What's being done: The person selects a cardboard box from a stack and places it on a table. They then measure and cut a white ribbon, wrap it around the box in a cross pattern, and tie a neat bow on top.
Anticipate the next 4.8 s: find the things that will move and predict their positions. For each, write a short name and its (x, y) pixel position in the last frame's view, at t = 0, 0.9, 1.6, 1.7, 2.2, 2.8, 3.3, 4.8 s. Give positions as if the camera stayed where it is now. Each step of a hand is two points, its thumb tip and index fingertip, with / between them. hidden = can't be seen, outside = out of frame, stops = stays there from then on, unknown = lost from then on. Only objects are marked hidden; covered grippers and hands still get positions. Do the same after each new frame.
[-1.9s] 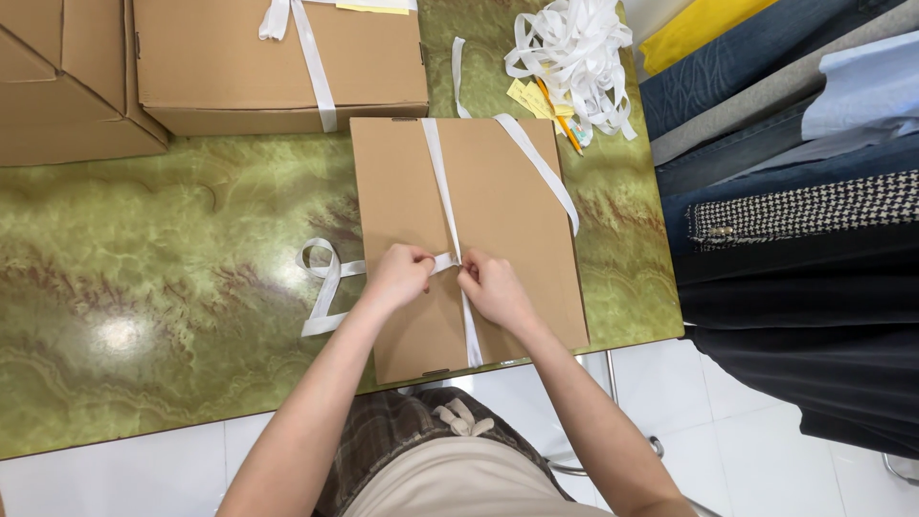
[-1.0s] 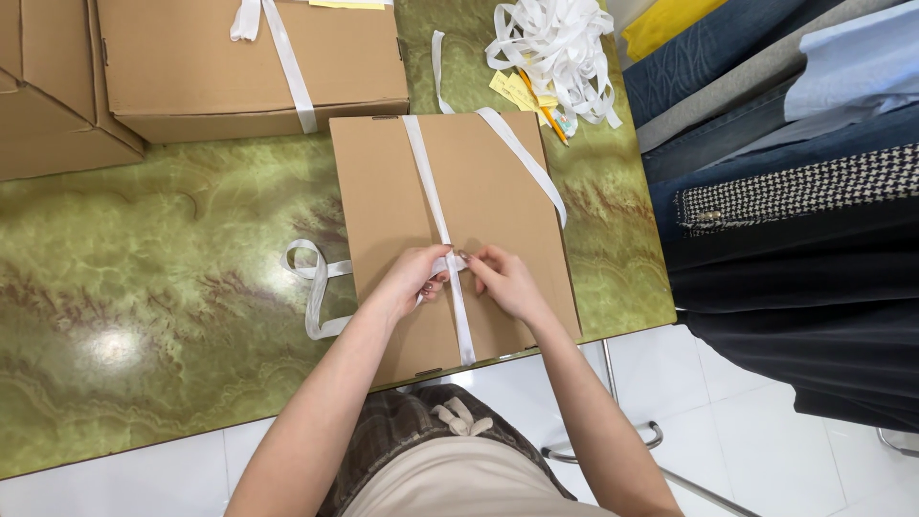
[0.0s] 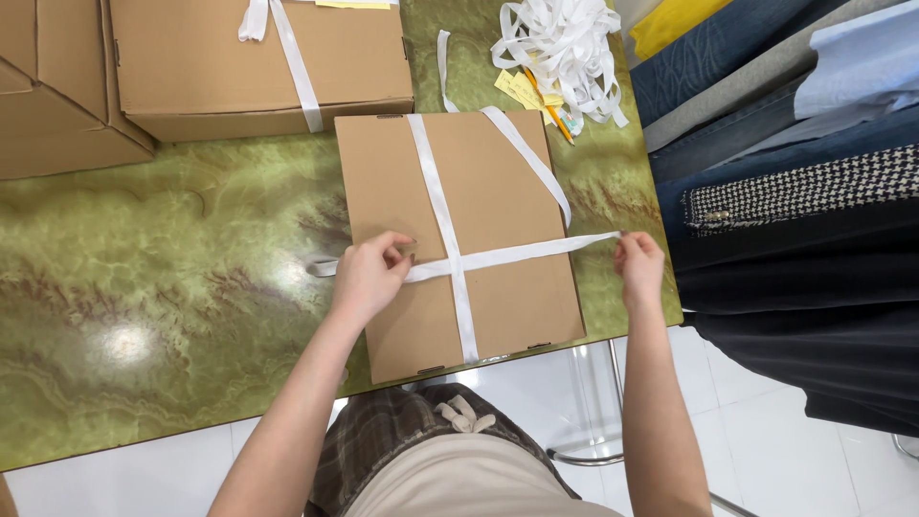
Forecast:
left hand: (408, 262)/(411, 245) (396, 257)/(392, 242) (405, 244)/(387, 207) (404, 243)/(388, 208) (405, 242)/(389, 213) (425, 161)/(427, 144) (471, 164)/(472, 182) (425, 205)/(426, 215)
right hand: (623, 239)/(619, 242) (676, 240)/(679, 247) (525, 165)/(540, 158) (524, 162)/(535, 159) (520, 154)/(520, 150) (491, 151)/(480, 135) (497, 168)/(484, 161) (443, 199)/(434, 201)

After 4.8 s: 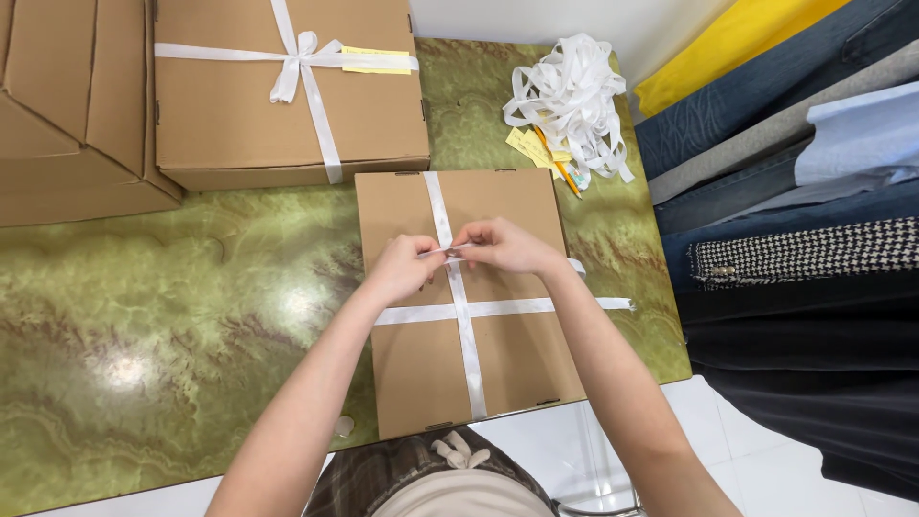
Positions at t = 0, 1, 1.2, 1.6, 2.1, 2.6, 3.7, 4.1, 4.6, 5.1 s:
left hand: (443, 258)/(444, 267) (461, 279)/(446, 286) (457, 280)/(445, 285) (456, 280)/(451, 285) (439, 273)/(438, 275) (432, 252)/(424, 252) (239, 258)/(241, 264) (247, 248)/(251, 258) (422, 247)/(411, 188) (503, 276)/(496, 288)
right hand: (461, 253)/(452, 254) (514, 251)/(509, 248) (507, 249)/(502, 247) (477, 251)/(470, 251) (447, 249)/(446, 258) (451, 247)/(447, 252) (464, 267)/(472, 244) (401, 289)/(407, 243) (448, 241)/(428, 247) (553, 249)/(526, 253)

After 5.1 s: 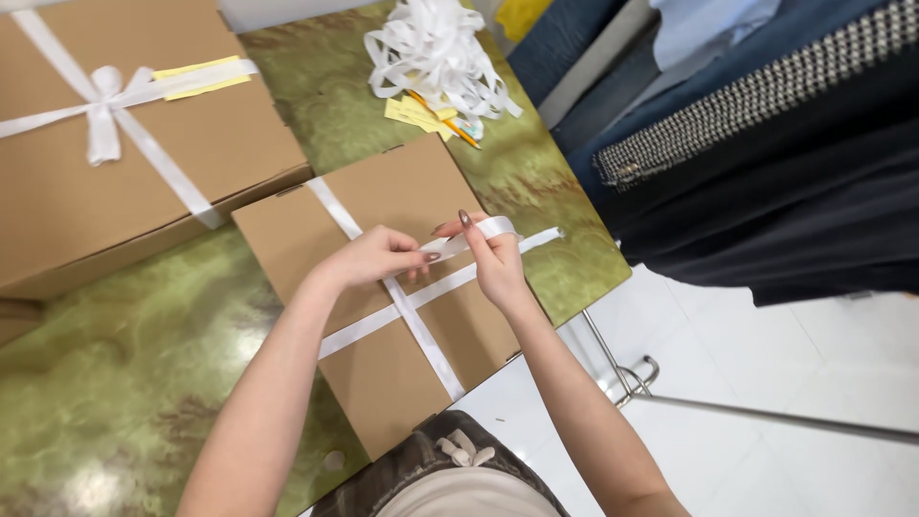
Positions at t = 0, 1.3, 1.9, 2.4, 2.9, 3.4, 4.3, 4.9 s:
white ribbon: (406, 294) (403, 291) (402, 292) (393, 286) (398, 283) stops
left hand: (426, 263)/(425, 276) (425, 251)/(430, 270) (439, 273)/(439, 253) (425, 251)/(435, 257) (424, 243)/(433, 231) (418, 247)/(409, 211) (337, 201)/(319, 187) (422, 301)/(410, 273)
right hand: (461, 219)/(437, 232) (536, 232)/(539, 237) (464, 204)/(472, 211) (404, 226)/(411, 223) (421, 242)/(419, 254) (425, 241)/(427, 250) (426, 239)/(432, 247) (431, 234)/(437, 243)

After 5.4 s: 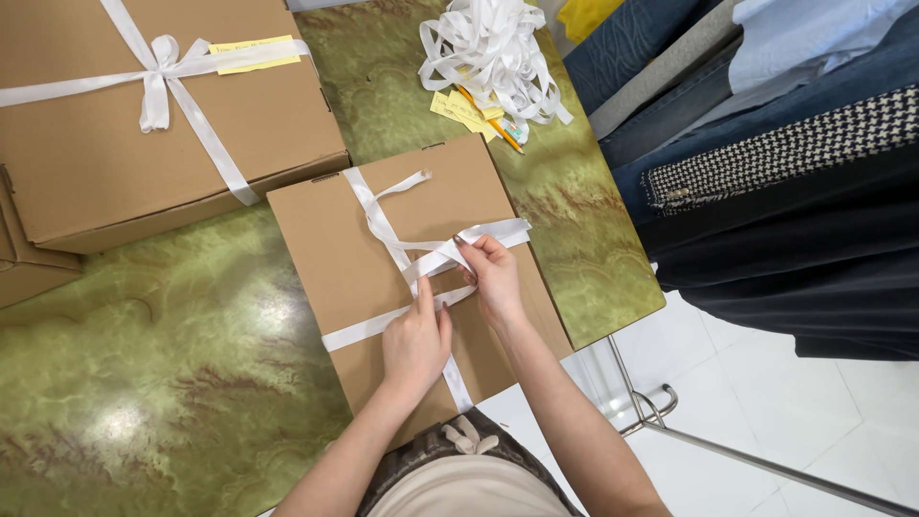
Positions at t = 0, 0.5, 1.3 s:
left hand: (440, 312)/(421, 268) (430, 295)/(423, 259) (432, 273)/(427, 277)

